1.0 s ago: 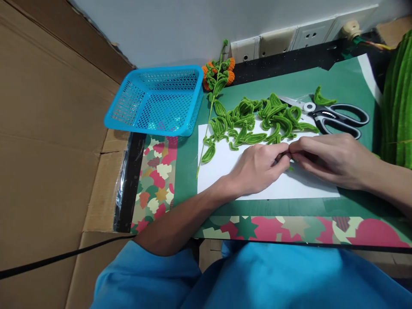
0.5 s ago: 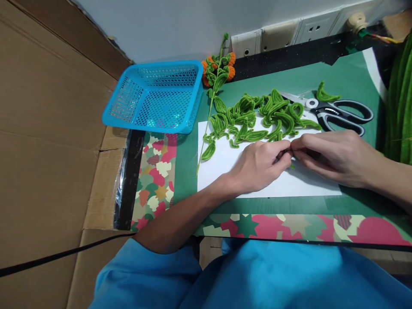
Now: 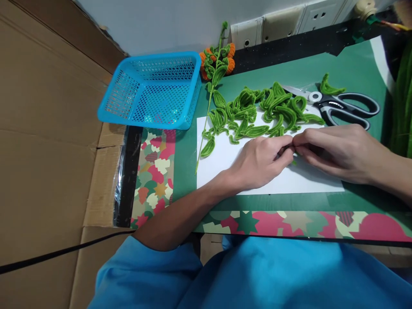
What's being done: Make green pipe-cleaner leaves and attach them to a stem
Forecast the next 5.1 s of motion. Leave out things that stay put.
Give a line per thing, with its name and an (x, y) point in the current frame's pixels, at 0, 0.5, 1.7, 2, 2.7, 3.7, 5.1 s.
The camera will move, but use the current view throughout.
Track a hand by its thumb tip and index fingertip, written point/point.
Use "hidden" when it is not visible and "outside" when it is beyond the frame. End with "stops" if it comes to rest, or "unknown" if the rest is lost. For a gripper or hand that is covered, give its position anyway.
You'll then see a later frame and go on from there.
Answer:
green pipe-cleaner leaf piece: (294, 157) (295, 156) (296, 157) (297, 157) (297, 158) (297, 158) (292, 143)
left hand: (290, 150)/(287, 163) (291, 150)/(287, 163) (293, 150)/(291, 160) (293, 150)/(291, 160) (292, 150)/(291, 160) (294, 150)/(291, 160) (288, 124)/(280, 142)
right hand: (301, 151)/(296, 152) (301, 151)/(297, 152) (304, 151)/(301, 153) (304, 151)/(302, 153) (305, 153)/(302, 151) (304, 153)/(301, 150) (283, 149)/(278, 137)

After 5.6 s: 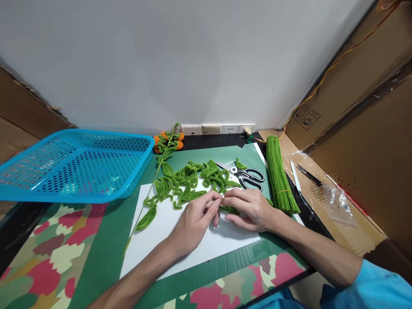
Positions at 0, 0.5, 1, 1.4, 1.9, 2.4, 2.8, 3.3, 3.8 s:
left hand: (222, 200)/(223, 209) (221, 198)/(220, 209) (220, 197)/(219, 211) (226, 204)/(221, 214) (224, 206)/(222, 216) (223, 201)/(221, 213) (223, 201)/(222, 212) (226, 205)/(225, 206) (224, 204)/(220, 217)
right hand: (224, 216)/(220, 207) (226, 206)/(222, 205) (230, 203)/(225, 208) (230, 204)/(229, 211) (231, 207)/(225, 209) (230, 208)/(224, 208) (232, 206)/(223, 208) (231, 201)/(228, 204) (229, 203)/(225, 202)

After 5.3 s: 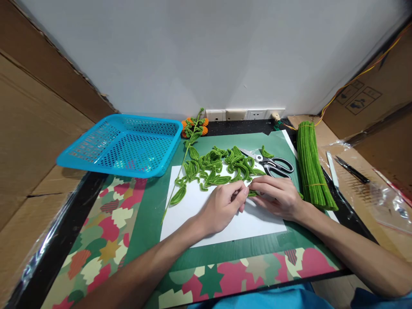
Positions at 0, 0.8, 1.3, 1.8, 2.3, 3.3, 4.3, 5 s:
green pipe-cleaner leaf piece: (254, 194) (253, 197) (254, 198) (253, 198) (254, 198) (254, 205) stops
left hand: (251, 188)/(243, 205) (250, 192)/(244, 208) (251, 192)/(243, 208) (250, 192)/(243, 208) (250, 193)/(243, 208) (252, 196)/(245, 208) stops
right hand: (253, 195)/(250, 191) (253, 199)/(251, 196) (253, 199)/(251, 197) (253, 199)/(250, 198) (254, 199)/(249, 199) (253, 200)/(255, 203) stops

